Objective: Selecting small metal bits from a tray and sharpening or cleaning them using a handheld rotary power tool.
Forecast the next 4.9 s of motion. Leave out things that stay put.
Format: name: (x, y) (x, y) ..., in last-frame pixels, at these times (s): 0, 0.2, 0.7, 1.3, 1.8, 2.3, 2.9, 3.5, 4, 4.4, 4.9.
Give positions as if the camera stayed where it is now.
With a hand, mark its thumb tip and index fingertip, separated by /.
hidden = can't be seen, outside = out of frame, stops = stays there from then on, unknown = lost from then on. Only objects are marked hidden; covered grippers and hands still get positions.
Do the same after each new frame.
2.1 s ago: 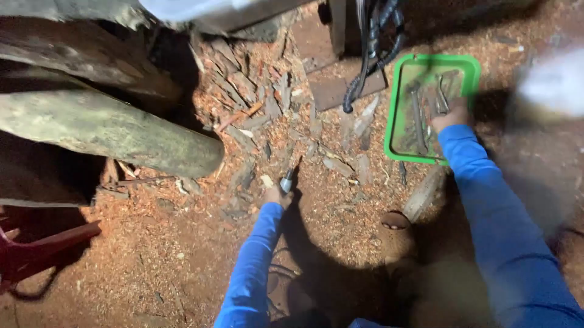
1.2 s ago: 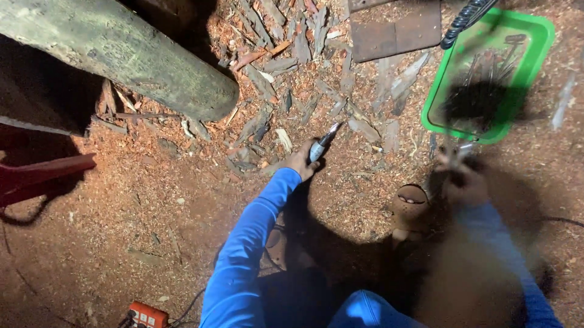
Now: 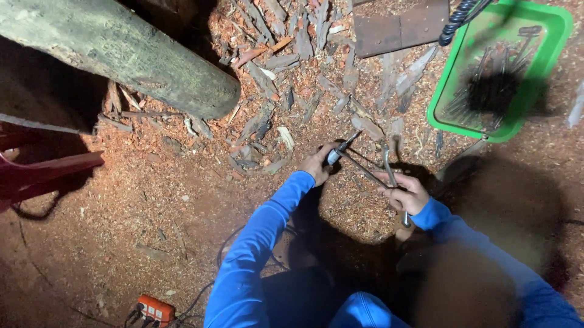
grey handheld rotary tool: (334, 157) (334, 157) (333, 151) (335, 148) (335, 150) (336, 149) (334, 152) (337, 153) (338, 159) (344, 163) (343, 169)
shiny silver offset ring wrench: (395, 185) (397, 185) (385, 170) (383, 142) (367, 151) (383, 138) (377, 137) (374, 146) (378, 167) (373, 180) (373, 185)
small metal carving bit: (355, 136) (356, 136) (353, 134) (352, 132) (351, 135) (350, 135) (350, 140) (355, 139) (357, 146) (364, 147) hidden
left hand: (335, 167)/(341, 146) (335, 168)/(341, 145) (344, 159)/(339, 150) (343, 156)/(333, 150) (345, 158)/(333, 152) (346, 157)/(335, 152) (344, 158)/(337, 152) (346, 161)/(339, 154) (349, 163)/(341, 158) (353, 171)/(342, 164) (346, 176)/(343, 164)
right hand: (388, 194)/(377, 175) (391, 194)/(379, 175) (372, 184)/(366, 176) (385, 155)/(380, 143) (365, 169)/(370, 176) (381, 165)/(387, 165) (383, 158)/(389, 160) (372, 161)/(370, 162) (372, 187)/(378, 190) (374, 199)/(384, 196) (386, 197)/(386, 198)

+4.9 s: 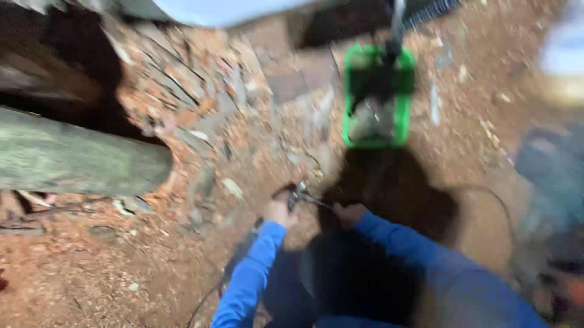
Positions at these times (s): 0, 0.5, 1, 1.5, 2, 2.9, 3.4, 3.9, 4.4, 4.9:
grey handheld rotary tool: (293, 199) (279, 218) (273, 208) (267, 197) (274, 201) (276, 208) (286, 209) (287, 212) (298, 216) (310, 231)
shiny silver offset ring wrench: (320, 203) (294, 192) (293, 186) (293, 180) (329, 155) stops
dark combination wrench: hidden (319, 235) (318, 225) (311, 213) (300, 204) hidden hidden hidden hidden hidden
small metal carving bit: hidden hidden hidden hidden hidden (288, 189) (294, 191) (297, 195) (310, 194) (327, 208)
left hand: (298, 204)/(291, 195) (289, 224)/(291, 218) (280, 205)/(277, 201) (283, 197)/(284, 189) (285, 203)/(286, 199) (293, 200)/(289, 198) (301, 204)/(300, 203) (297, 203)/(296, 205) (310, 208)/(309, 205) (318, 222)/(319, 233)
right hand: (336, 211)/(335, 212) (310, 179)/(310, 177) (224, 172)/(224, 169) (295, 192)/(296, 191) (304, 208)/(298, 185) (286, 193)/(287, 192) (287, 190)/(288, 188) (295, 194)/(293, 193) (301, 199)/(302, 195) (320, 210)/(319, 207)

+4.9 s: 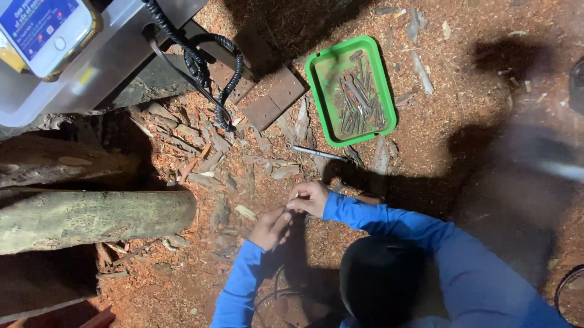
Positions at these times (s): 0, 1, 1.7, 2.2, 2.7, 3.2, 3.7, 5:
grey handheld rotary tool: (279, 224) (266, 239) (256, 230) (257, 226) stops
small metal carving bit: (294, 200) (367, 99) hidden hidden hidden hidden hidden hidden
left hand: (286, 215)/(290, 225) (273, 235)/(272, 227) (260, 219)/(256, 217) stops
right hand: (286, 203)/(287, 200) (365, 108)/(364, 97) (334, 94)/(337, 91) (360, 111)/(356, 108) (333, 113)/(335, 109) (340, 119)/(337, 115) (339, 114)/(339, 110) (366, 104)/(364, 103)

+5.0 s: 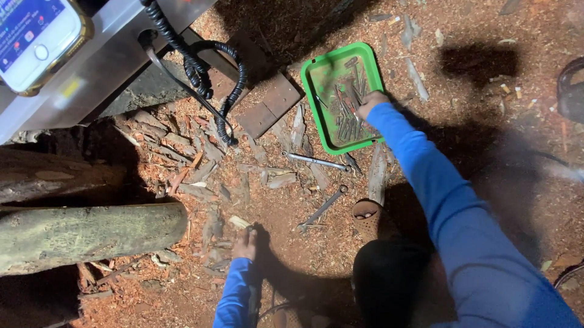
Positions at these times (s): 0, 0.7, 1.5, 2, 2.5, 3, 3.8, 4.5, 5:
short dark open-end wrench: (352, 98) (328, 103) stops
bunch of small metal bits: hidden hidden hidden hidden hidden hidden (360, 110) (338, 195) (344, 175)
right hand: (361, 113)/(358, 111) (369, 87)/(363, 85) (375, 121)/(367, 114) (371, 116)/(362, 107) (362, 113)/(355, 96) (370, 111)/(368, 108) (358, 109)/(358, 108) (338, 201)/(335, 199) (349, 178)/(341, 178)

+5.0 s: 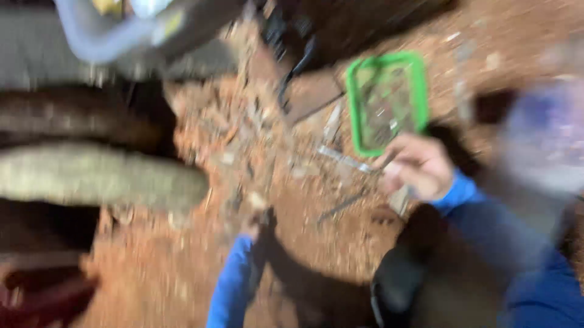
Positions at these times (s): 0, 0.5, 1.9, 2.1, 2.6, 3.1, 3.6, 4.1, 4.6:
bunch of small metal bits: (385, 162) (380, 174) hidden hidden hidden hidden hidden hidden hidden
right hand: (390, 166)/(381, 165) (377, 184)/(372, 180) (404, 126)/(406, 122) (410, 123)/(411, 123) (405, 120)/(409, 120) (400, 121)/(401, 119) (401, 115)/(403, 115) (395, 113)/(396, 112) (395, 101)/(400, 99)

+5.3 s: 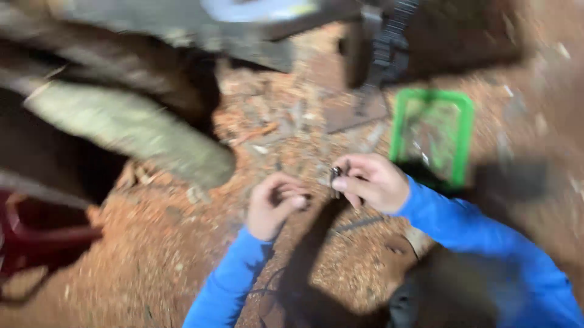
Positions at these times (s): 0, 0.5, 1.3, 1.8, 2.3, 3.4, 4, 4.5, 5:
bunch of small metal bits: (336, 179) (260, 210) (263, 222) (269, 213) (269, 206) (367, 206) (415, 152) (448, 115) (448, 115)
left hand: (306, 200)/(301, 183) (265, 229)/(250, 213) (261, 239)/(247, 228) (266, 225)/(260, 216) (264, 219)/(260, 210) (315, 241)/(316, 233) (294, 252)/(294, 253) (265, 225)/(264, 225) (268, 231)/(266, 232)
right hand: (333, 182)/(332, 187) (265, 212)/(256, 209) (267, 228)/(259, 220) (272, 217)/(267, 211) (273, 211)/(269, 204) (356, 207)/(356, 204) (438, 115)/(441, 112) (425, 171)/(430, 179) (424, 170)/(437, 162)

